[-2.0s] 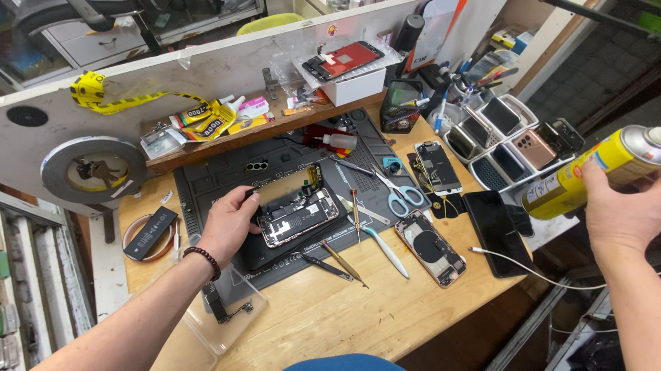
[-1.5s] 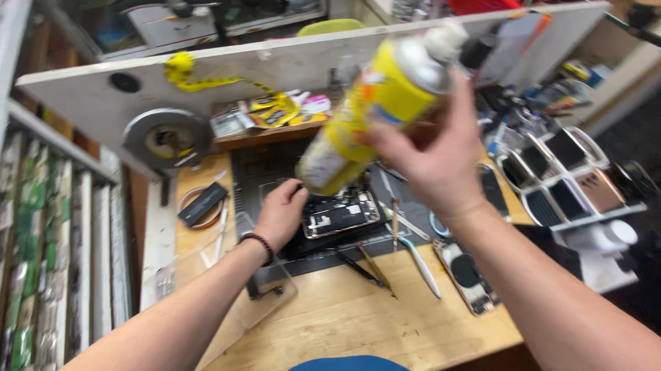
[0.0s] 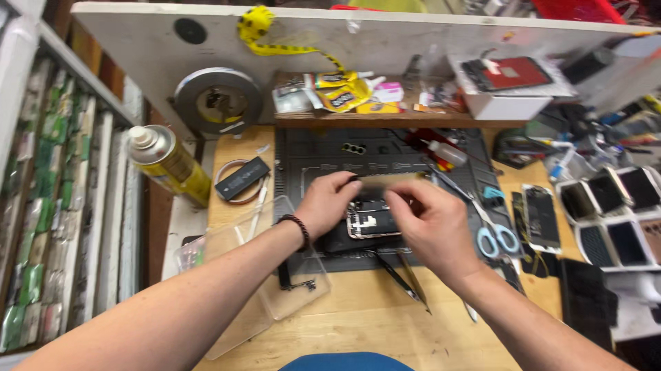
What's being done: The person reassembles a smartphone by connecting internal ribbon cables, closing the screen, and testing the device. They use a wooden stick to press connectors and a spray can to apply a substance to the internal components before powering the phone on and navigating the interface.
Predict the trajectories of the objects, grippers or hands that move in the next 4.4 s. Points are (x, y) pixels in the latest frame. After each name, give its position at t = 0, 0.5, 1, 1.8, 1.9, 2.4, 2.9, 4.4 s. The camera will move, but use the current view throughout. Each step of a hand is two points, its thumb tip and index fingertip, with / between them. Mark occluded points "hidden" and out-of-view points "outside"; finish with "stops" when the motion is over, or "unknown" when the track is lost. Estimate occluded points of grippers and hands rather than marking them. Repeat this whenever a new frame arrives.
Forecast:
left hand: (357, 187)/(359, 189) (352, 175)/(356, 184) (350, 174)/(356, 183) (349, 174)/(355, 179) (349, 174)/(354, 181) (349, 174)/(355, 182) (350, 175)/(357, 181) (353, 178)/(359, 185)
right hand: (389, 196)/(391, 192) (404, 214)/(401, 204) (409, 213)/(405, 199) (409, 210)/(400, 197) (407, 211)/(399, 197) (405, 214)/(396, 199) (407, 215)/(401, 209) (410, 220)/(400, 202)

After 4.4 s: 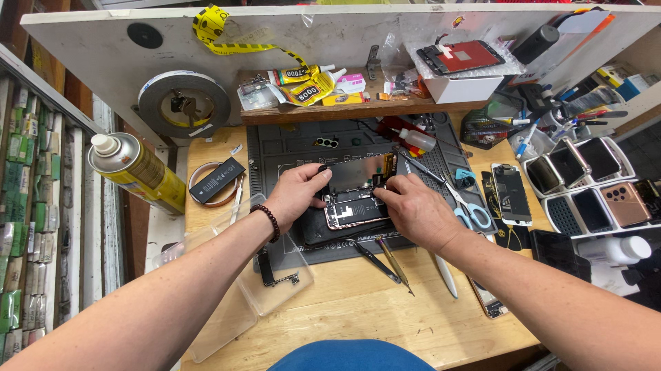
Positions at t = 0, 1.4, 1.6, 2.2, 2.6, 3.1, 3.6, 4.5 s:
right hand: (389, 208)/(378, 191) (391, 207)/(377, 191) (391, 207)/(377, 191) (386, 204)/(382, 200) (387, 208)/(379, 194) (382, 207)/(383, 205) (385, 196)/(378, 190) (386, 205)/(376, 189)

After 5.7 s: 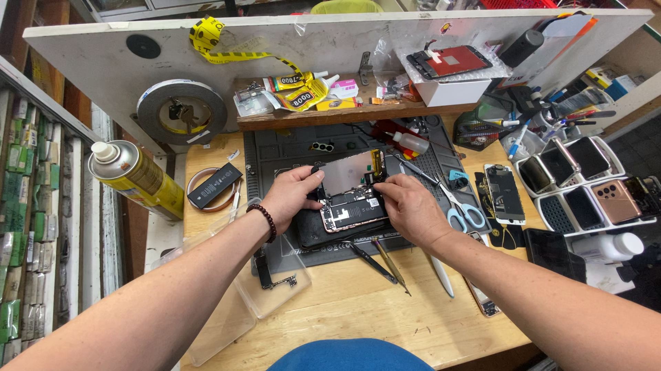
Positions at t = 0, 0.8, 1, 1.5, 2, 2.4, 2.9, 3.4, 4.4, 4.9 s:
right hand: (386, 196)/(378, 186) (383, 203)/(372, 192) (382, 203)/(373, 192) (381, 205)/(372, 192) (382, 206)/(372, 193) (381, 208)/(373, 193) (382, 207)/(371, 193) (384, 202)/(372, 195) (381, 197)/(374, 190) (388, 201)/(376, 202)

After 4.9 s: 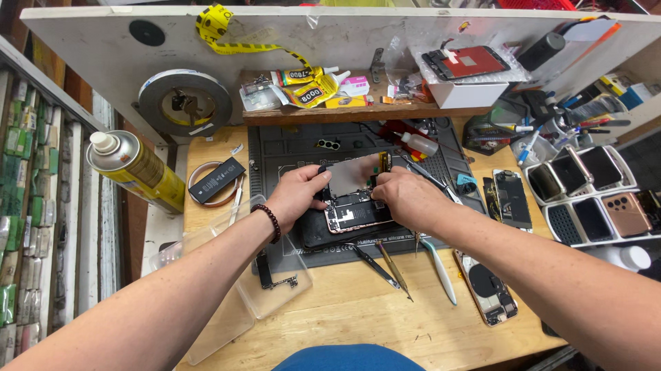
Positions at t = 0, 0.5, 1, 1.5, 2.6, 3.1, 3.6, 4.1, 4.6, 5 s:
right hand: (392, 202)/(379, 202) (387, 193)/(385, 187) (374, 191)/(386, 192) (372, 193)/(386, 195) (375, 206)/(371, 194) (379, 212)/(376, 198) (387, 207)/(377, 196) stops

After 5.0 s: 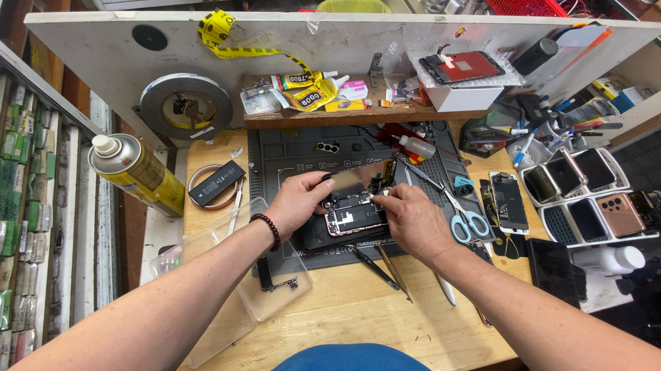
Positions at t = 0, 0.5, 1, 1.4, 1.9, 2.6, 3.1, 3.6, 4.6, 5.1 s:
smartphone with black screen and rose-gold frame: (354, 203) (355, 203) (356, 203) (355, 203) (352, 205) (350, 204) (360, 207) (357, 209) (348, 173) (360, 177)
left hand: (333, 182)/(340, 183) (333, 182)/(340, 185) (335, 181)/(342, 184) (335, 182)/(342, 182) (335, 183)/(343, 184) (332, 184)/(339, 181) (333, 194)/(338, 181) (316, 219)/(337, 204) (309, 140)/(375, 151) (320, 136)/(389, 160)
right hand: (387, 209)/(376, 199) (388, 210)/(376, 199) (390, 202)/(378, 198) (387, 209)/(376, 199) (382, 212)/(379, 209) (379, 209)/(376, 205) (422, 190)/(419, 181) (373, 226)/(374, 189) (364, 171)/(381, 147) (381, 166)/(379, 141)

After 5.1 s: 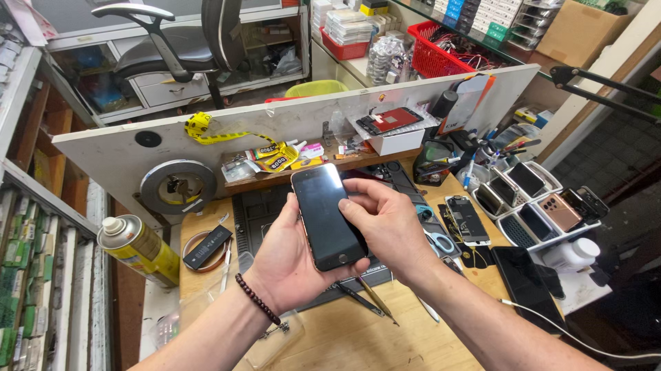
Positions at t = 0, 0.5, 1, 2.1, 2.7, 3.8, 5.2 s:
smartphone with black screen and rose-gold frame: (328, 216) (319, 219) (316, 221) (318, 213) stops
left hand: (290, 189)/(347, 197) (280, 190)/(340, 203) (278, 192)/(335, 204) (285, 188)/(334, 198) (279, 190)/(330, 198) (286, 182)/(338, 199) (287, 184)/(337, 196)
right hand: (343, 204)/(340, 186) (335, 207)/(331, 192) (329, 213)/(326, 196) (335, 223)/(324, 192) (328, 226)/(319, 194) (331, 226)/(323, 192) (329, 226)/(324, 191)

